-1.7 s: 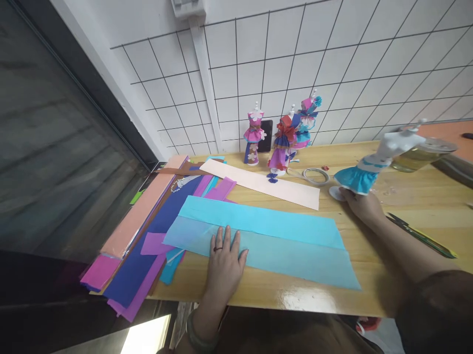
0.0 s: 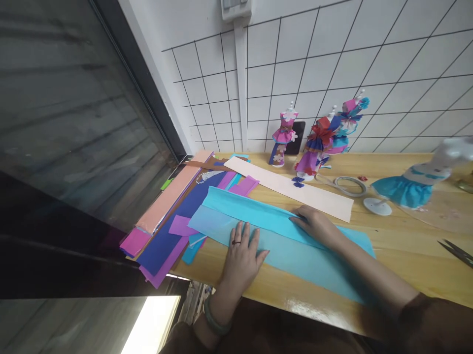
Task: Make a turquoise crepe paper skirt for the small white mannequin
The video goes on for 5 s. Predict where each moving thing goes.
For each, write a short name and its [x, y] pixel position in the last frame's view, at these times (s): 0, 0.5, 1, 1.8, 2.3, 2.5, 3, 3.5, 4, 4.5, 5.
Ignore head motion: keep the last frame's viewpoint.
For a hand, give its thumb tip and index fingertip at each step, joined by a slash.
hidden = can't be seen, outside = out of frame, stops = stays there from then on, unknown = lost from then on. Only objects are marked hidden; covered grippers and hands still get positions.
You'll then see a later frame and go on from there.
folded turquoise crepe paper sheet: [275, 234] [278, 223] [277, 224] [277, 223] [277, 223] [277, 223] [277, 223] [274, 221] stops
black and yellow scissors: [464, 257] [464, 257] [464, 257] [464, 257] outside outside [441, 279] [416, 294] [405, 286] [397, 280] [395, 280]
left hand: [266, 253]/[260, 231] [266, 253]/[260, 233] [267, 255]/[266, 241] [298, 284]/[298, 264] unknown
right hand: [293, 218]/[292, 220] [298, 209]/[295, 204] [311, 237]/[303, 225] [315, 238]/[307, 222] [469, 274]/outside outside [448, 291]/[435, 275] [408, 304]/[399, 282] [395, 294]/[388, 276] [385, 289]/[380, 271] [386, 291]/[379, 272]

